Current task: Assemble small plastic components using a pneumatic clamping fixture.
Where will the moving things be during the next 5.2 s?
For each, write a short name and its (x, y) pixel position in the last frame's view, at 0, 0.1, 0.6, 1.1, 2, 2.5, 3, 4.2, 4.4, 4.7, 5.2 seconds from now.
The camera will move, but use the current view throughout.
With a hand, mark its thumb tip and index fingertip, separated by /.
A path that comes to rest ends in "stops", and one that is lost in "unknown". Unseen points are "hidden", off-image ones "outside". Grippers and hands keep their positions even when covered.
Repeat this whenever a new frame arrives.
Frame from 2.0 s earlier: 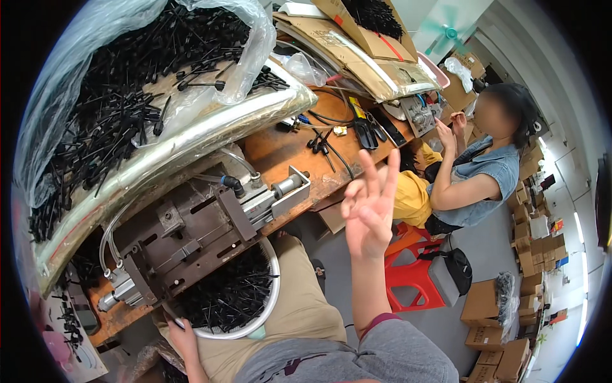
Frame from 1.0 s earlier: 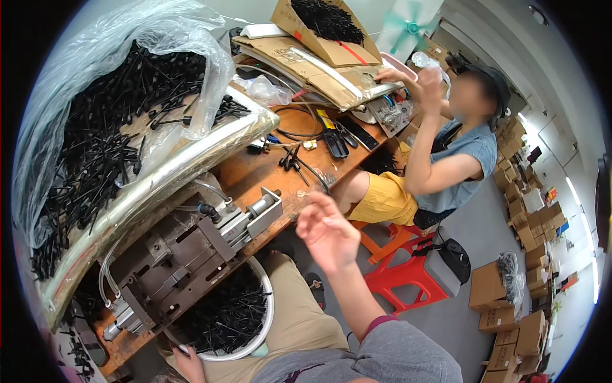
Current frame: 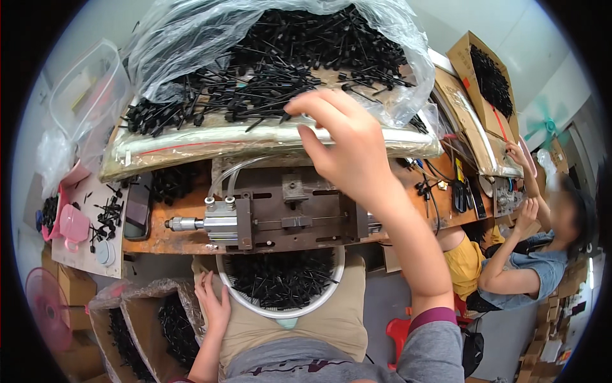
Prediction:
bunch of black plastic applicator stems: hidden hidden (302, 94) (318, 100) (334, 78) (361, 66) (366, 125) (343, 285) (353, 278) (350, 277) (350, 273)
black plastic applicator stem: hidden hidden hidden hidden hidden hidden hidden hidden hidden (285, 225) (293, 214)
left hand: (224, 289)/(211, 273) (227, 292)/(215, 276) (248, 308)/(238, 290) (251, 310)/(246, 295) (253, 310)/(249, 294) (263, 310)/(259, 295) (266, 301)/(251, 277) (277, 315)/(275, 295) (282, 295)/(279, 276) (289, 266)/(286, 254) (299, 259)/(296, 247)
right hand: (312, 126)/(302, 115) (292, 111)/(280, 103) (306, 107)/(306, 92) (325, 111)/(320, 94) (329, 86)/(332, 79) (355, 56)/(356, 51) (355, 117)/(348, 118) (345, 270)/(331, 261) (342, 277)/(333, 272) (340, 280)/(335, 275) (342, 277)/(339, 272)

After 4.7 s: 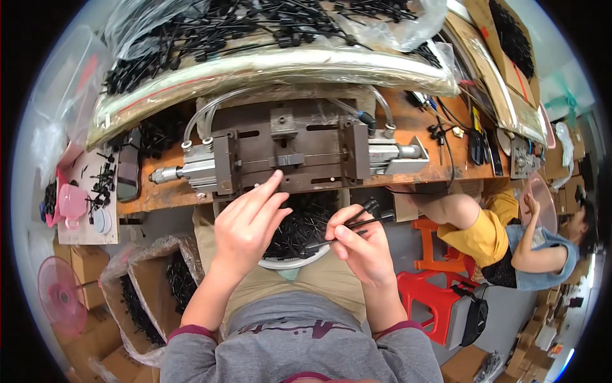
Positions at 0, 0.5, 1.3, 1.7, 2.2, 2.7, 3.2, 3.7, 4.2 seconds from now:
bunch of black plastic applicator stems: (352, 226) (352, 221) (356, 219) (346, 219) (341, 213) (371, 205) (367, 209) (346, 214) (376, 208)
black plastic applicator stem: (278, 165) (289, 152) hidden hidden hidden hidden hidden hidden hidden
black plastic applicator stem: hidden hidden hidden hidden (304, 267) (290, 153) (288, 151) hidden hidden
black plastic applicator stem: hidden hidden hidden hidden hidden hidden hidden (302, 245) (278, 165)
left hand: (284, 212)/(280, 197) (296, 203)/(291, 190) (310, 260)/(316, 237) (308, 271)/(313, 243) (308, 295)/(307, 264) (298, 210)/(293, 194) (295, 204)/(291, 190) (285, 266)/(290, 240) (274, 212)/(278, 199)
right hand: (340, 228)/(334, 222) (342, 226)/(340, 219) (333, 226)/(331, 221) (343, 218)/(334, 209) (345, 214)/(332, 203) (367, 207)/(363, 196) (360, 210)/(356, 199) (325, 218)/(316, 209) (359, 204)/(348, 192)

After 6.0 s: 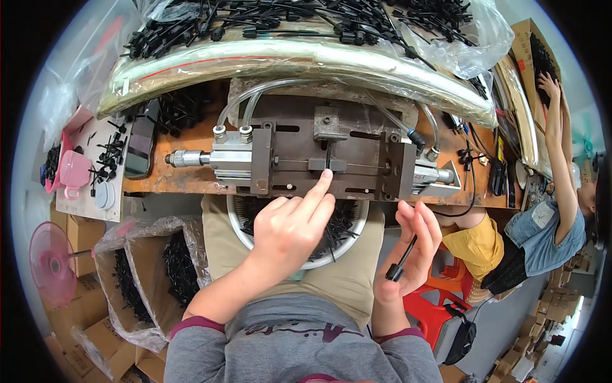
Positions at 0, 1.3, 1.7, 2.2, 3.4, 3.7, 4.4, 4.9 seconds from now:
black plastic applicator stem: (403, 259) (328, 155) (321, 168) hidden hidden hidden hidden hidden
bunch of black plastic applicator stems: hidden hidden hidden outside (431, 2) (414, 9) (359, 196) (314, 236)
left hand: (320, 214)/(322, 203) (320, 288)/(322, 257) (311, 302)/(317, 275) (306, 304)/(312, 280) outside outside (341, 236)/(329, 169) (305, 215)/(310, 220)
right hand: (382, 298)/(416, 217) (325, 210)/(330, 199) (356, 93)/(372, 79) (347, 8)/outside outside (422, 2)/outside (339, 206)/(338, 190) (342, 245)/(355, 214)

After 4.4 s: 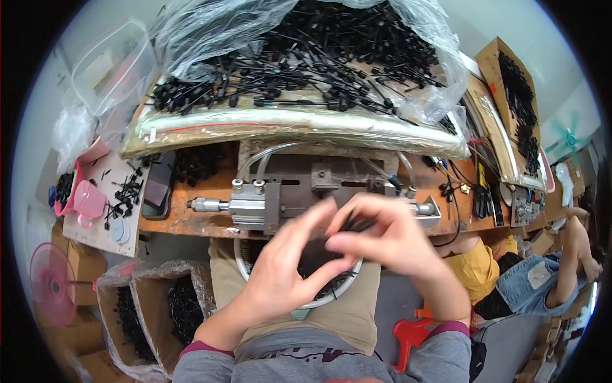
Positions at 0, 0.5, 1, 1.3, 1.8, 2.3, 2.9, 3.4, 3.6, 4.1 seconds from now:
bunch of black plastic applicator stems: (354, 228) (320, 268) (318, 261) (318, 261) (313, 265) (292, 268) (295, 274) (306, 268) (298, 271) (279, 264)
black plastic applicator stem: hidden hidden hidden hidden hidden hidden hidden hidden (351, 241) (329, 206)
left hand: (342, 262)/(330, 210) (311, 252)/(316, 257) (310, 250)/(318, 254) (307, 251)/(314, 253) (301, 255)/(308, 256) (285, 261)/(293, 264) (289, 263)/(295, 267) (303, 265)/(310, 268) (305, 270)/(310, 277) (277, 262)/(295, 276)
right hand: (339, 236)/(338, 225) (343, 273)/(353, 246) (325, 298)/(334, 289) (323, 299)/(331, 289) (322, 297)/(329, 282) (303, 304)/(310, 291) (304, 303)/(312, 287) (323, 295)/(333, 280) (334, 282)/(346, 267) (332, 256)/(332, 244)

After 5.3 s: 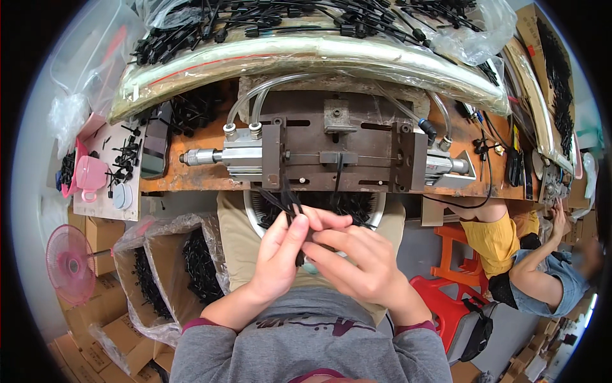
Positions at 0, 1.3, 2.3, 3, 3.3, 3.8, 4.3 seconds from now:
bunch of black plastic applicator stems: (292, 218) (285, 219) (300, 218) (307, 208) (277, 207) (274, 225) (292, 211)
black plastic applicator stem: hidden hidden (318, 202) (348, 178) (339, 151) (328, 149) hidden
left hand: (295, 211)/(315, 228) (274, 209)/(318, 225) (305, 211)/(340, 216) (299, 206)/(314, 226) (276, 217)/(303, 234) (253, 211)/(276, 228) (286, 201)/(304, 211)
right hand: (327, 262)/(317, 247) (345, 213)/(345, 197) (323, 251)/(317, 233) (336, 231)/(345, 213) (339, 207)/(343, 195) (331, 205)/(334, 198) (295, 257)/(299, 247)

